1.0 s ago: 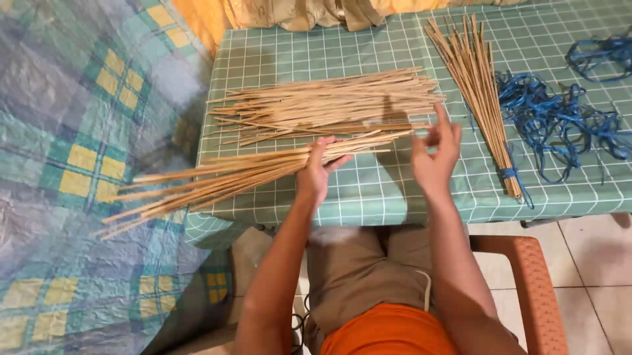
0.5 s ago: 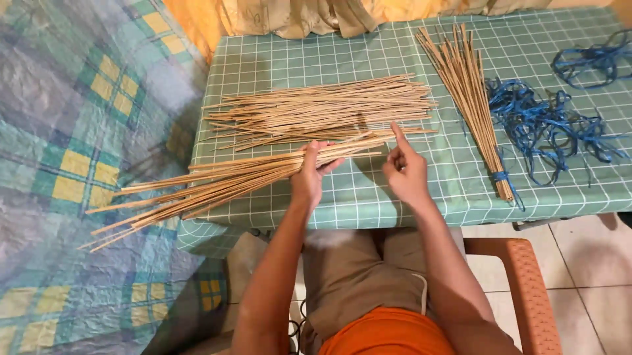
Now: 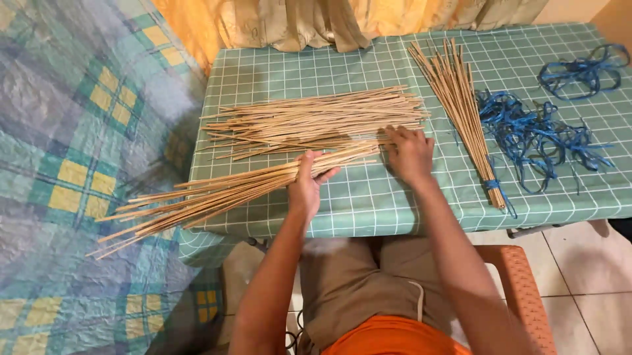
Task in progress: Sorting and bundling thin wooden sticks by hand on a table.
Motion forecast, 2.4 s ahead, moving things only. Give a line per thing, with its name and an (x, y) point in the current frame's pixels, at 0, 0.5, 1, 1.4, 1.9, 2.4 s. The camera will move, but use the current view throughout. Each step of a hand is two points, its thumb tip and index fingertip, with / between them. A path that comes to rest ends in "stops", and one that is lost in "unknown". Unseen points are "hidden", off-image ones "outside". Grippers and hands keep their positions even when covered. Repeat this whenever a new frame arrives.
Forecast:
single thin wooden stick: hidden (332, 118) (344, 113) (267, 156) (312, 162) hidden
left hand: (309, 152)/(318, 154) (317, 154)/(322, 146) (328, 157)/(332, 148) (330, 154)/(337, 151) (320, 156)/(332, 155) (330, 158)/(338, 160)
right hand: (387, 147)/(384, 132) (413, 125)/(410, 125) (418, 142)/(404, 133) (381, 167)/(370, 162) (433, 153)/(436, 146) (412, 160)/(427, 140)

